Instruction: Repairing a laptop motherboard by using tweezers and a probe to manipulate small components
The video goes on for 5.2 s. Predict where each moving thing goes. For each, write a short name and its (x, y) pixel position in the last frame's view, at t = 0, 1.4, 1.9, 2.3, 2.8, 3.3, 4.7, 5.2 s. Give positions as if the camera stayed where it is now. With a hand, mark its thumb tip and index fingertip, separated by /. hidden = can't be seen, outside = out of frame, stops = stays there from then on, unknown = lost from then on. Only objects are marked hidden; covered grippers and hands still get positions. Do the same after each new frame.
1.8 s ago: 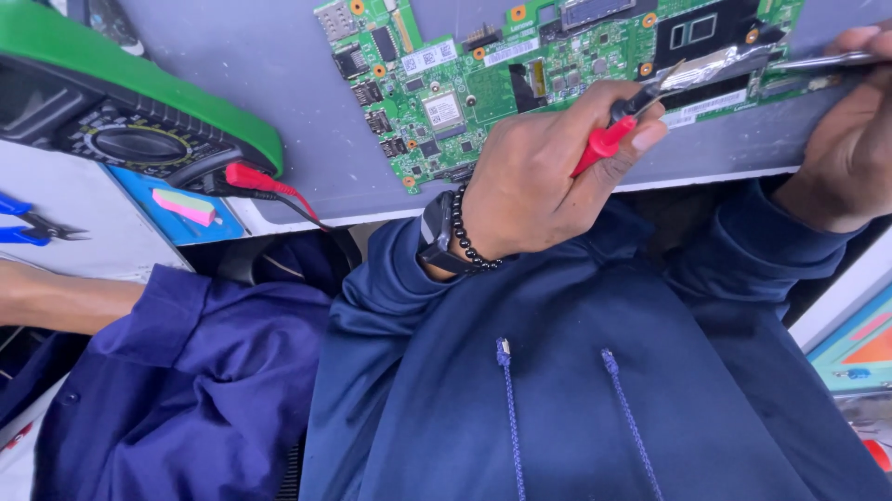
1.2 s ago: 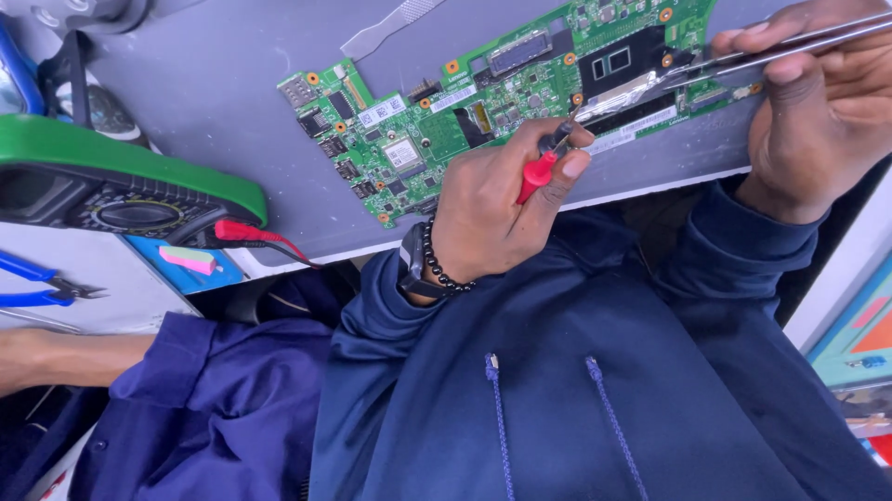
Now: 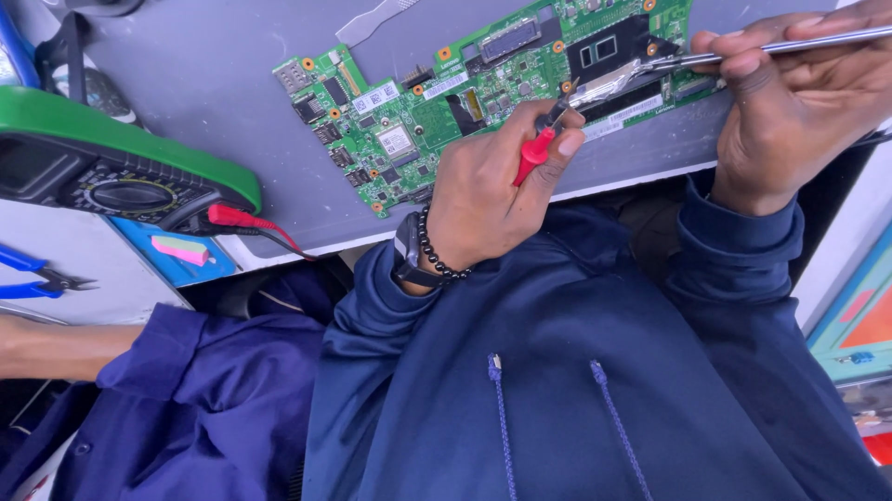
metal tweezers: (780, 47) hidden hidden hidden (731, 78) (818, 33) (714, 41) (712, 43)
silver and black foil strip: (613, 84) (622, 73) (622, 73) (622, 73) (622, 73) (670, 61) (611, 64) (616, 67)
left hand: (572, 145)/(567, 122) (588, 146)/(580, 114) (578, 140)/(575, 112) (579, 141)/(569, 112) (591, 141)/(576, 112) (597, 137)/(583, 99) (591, 133)/(575, 95) (592, 135)/(573, 99)

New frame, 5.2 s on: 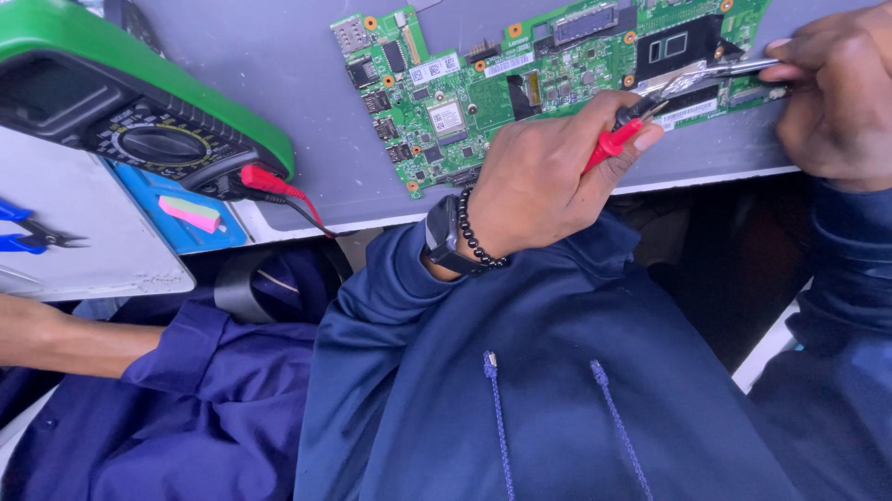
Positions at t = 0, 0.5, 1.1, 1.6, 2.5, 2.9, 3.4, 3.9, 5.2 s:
metal tweezers: (755, 65) (756, 66) (757, 71) (767, 67) (778, 61) (761, 70) (772, 58) (752, 65) (744, 64)
right hand: (841, 75)/(786, 54) (804, 37)/(784, 49) (779, 46)/(789, 46) (799, 44)/(801, 52) (809, 28)/(795, 61) (791, 51)/(788, 46) (811, 47)/(794, 43) (785, 43)/(778, 42) (793, 40)/(771, 46)

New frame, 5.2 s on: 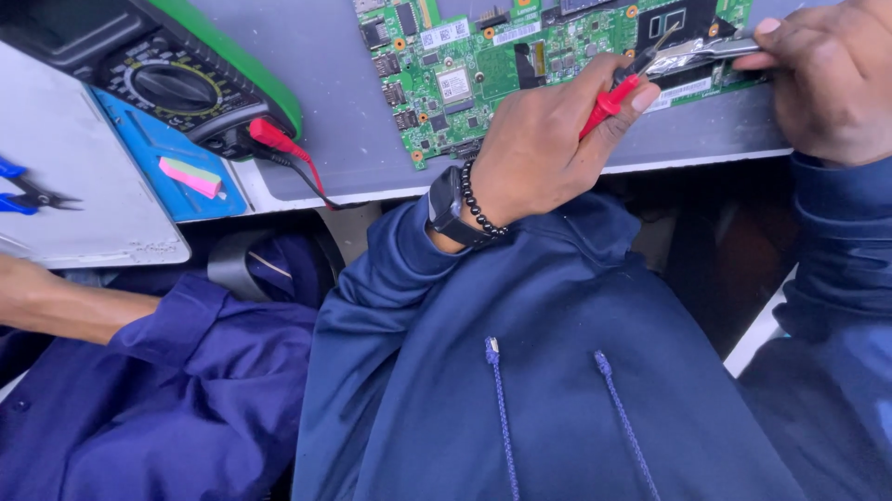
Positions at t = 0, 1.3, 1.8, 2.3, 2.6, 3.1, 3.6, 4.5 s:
metal tweezers: (739, 47) (724, 55) (733, 50) (746, 49) (767, 37) (743, 47) (740, 50) (732, 45)
silver and black foil strip: (679, 57) (684, 54) (681, 51) (687, 48) (691, 42) (689, 47) (691, 46) (691, 33)
left hand: (641, 112)/(625, 67) (657, 103)/(636, 68) (648, 103)/(629, 65) (649, 104)/(630, 66) (653, 104)/(634, 65) (652, 102)/(631, 66) (659, 104)/(636, 66) (653, 101)/(635, 47)
right hand: (784, 24)/(764, 29) (748, 27)/(749, 52) (759, 35)/(766, 39) (761, 23)/(784, 38) (798, 16)/(780, 45) (754, 23)/(778, 36) (749, 26)/(768, 37) (769, 25)/(758, 36)

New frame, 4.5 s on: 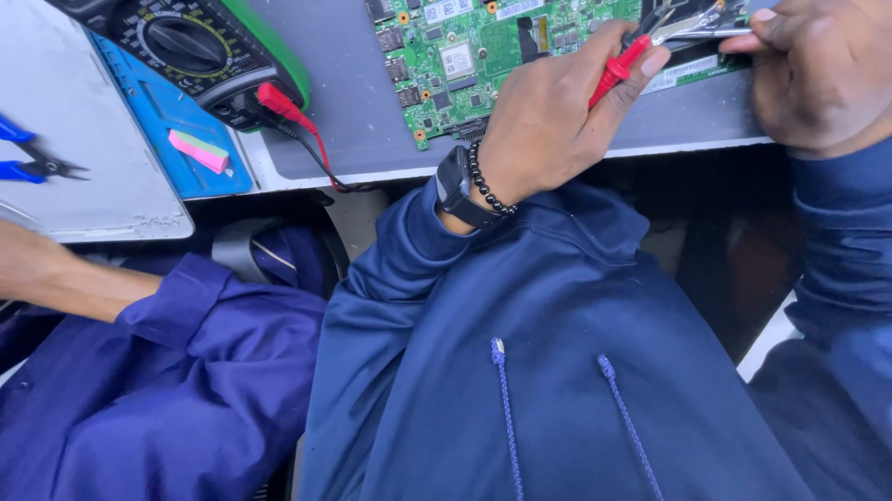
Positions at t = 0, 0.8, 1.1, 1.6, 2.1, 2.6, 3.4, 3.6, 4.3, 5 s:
metal tweezers: (730, 33) (729, 34) (726, 34) (717, 36) (727, 28) (707, 33) (691, 33) (691, 30) (700, 21) (755, 31)
silver and black foil strip: (690, 24) (684, 30) (683, 31) (693, 31) (701, 28) (695, 23) (678, 22) (682, 22) (701, 20) (715, 13)
left hand: (648, 78)/(631, 29) (646, 76)/(629, 29) (647, 76)/(631, 34) (650, 77)/(630, 31) (646, 67)/(633, 36) (645, 73)/(626, 35) (642, 70)/(628, 40) (644, 73)/(627, 42) (647, 57)/(640, 59) (645, 60)/(639, 53)
right hand: (766, 12)/(756, 24) (739, 23)/(759, 15) (757, 18)/(752, 13) (727, 10)/(748, 36) (757, 8)/(760, 23) (703, 27)/(733, 9) (723, 21)/(706, 24) (714, 10)/(721, 32) (754, 17)/(726, 35) (744, 27)/(783, 9)

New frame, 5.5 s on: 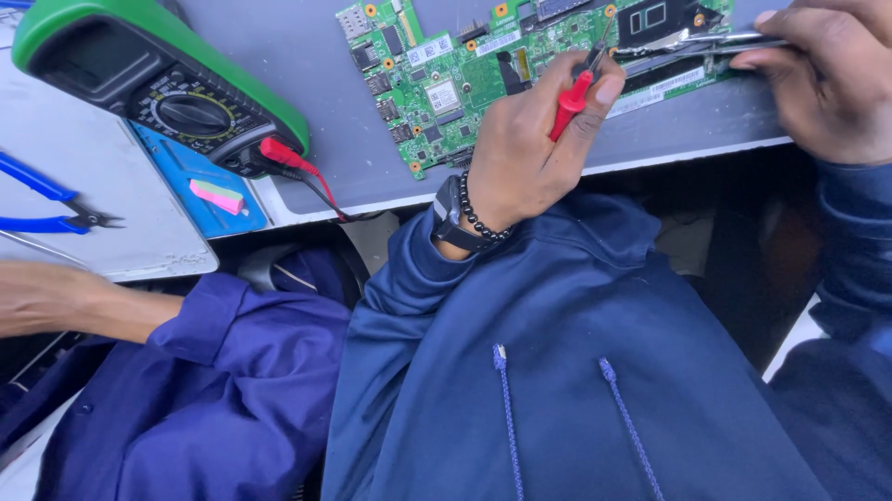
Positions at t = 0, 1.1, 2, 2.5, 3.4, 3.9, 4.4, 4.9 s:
metal tweezers: (742, 42) (729, 25) (784, 26) (783, 29) (755, 15) (751, 18) (747, 22) (743, 26)
right hand: (741, 42)/(771, 13) (757, 5)/(783, 24) (799, 26)/(784, 51) (803, 24)/(783, 42) (796, 3)/(782, 3) unknown

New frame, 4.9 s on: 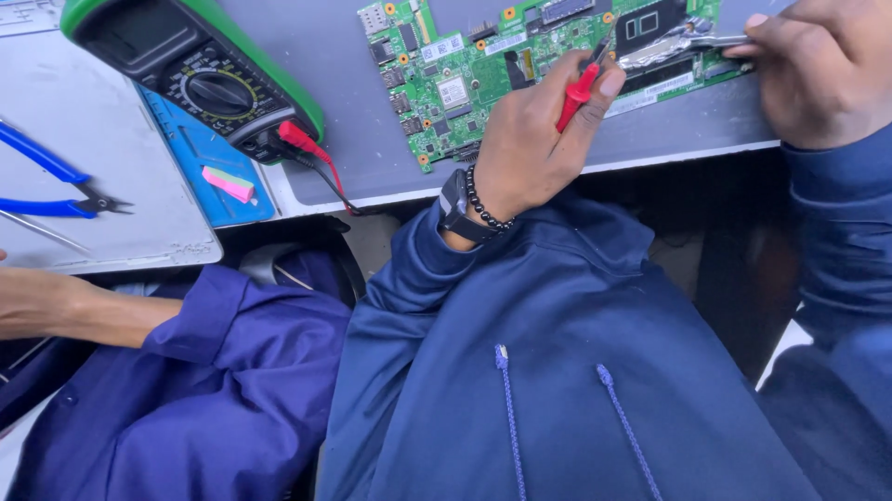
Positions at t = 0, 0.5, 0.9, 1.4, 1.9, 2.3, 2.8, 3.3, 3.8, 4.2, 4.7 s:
metal tweezers: (729, 40) (781, 41) (684, 70) (671, 75) (660, 62) (658, 63) (650, 61) (664, 50) stops
silver and black foil strip: (658, 52) (652, 53) (657, 52) (653, 53) (644, 52) (651, 54) (632, 54) (657, 45) (663, 46) stops
left hand: (613, 93)/(597, 75) (610, 96)/(598, 67) (609, 94)/(597, 73) (606, 92)/(597, 66) (610, 94)/(598, 56) (613, 92)/(597, 68) (605, 93)/(587, 61) (615, 89)/(605, 72) (619, 85)/(610, 76) (629, 80)/(625, 77) (620, 79)/(618, 75)
right hand: (751, 23)/(758, 12) (779, 37)/(807, 13) (677, 72)/(709, 51) (665, 79)/(697, 56) (657, 64)/(685, 41) (663, 60)/(683, 37) (682, 57)/(671, 50) (693, 39)/(694, 64) (691, 26)/(703, 64) (690, 18)/(711, 64) (672, 48)/(700, 31)

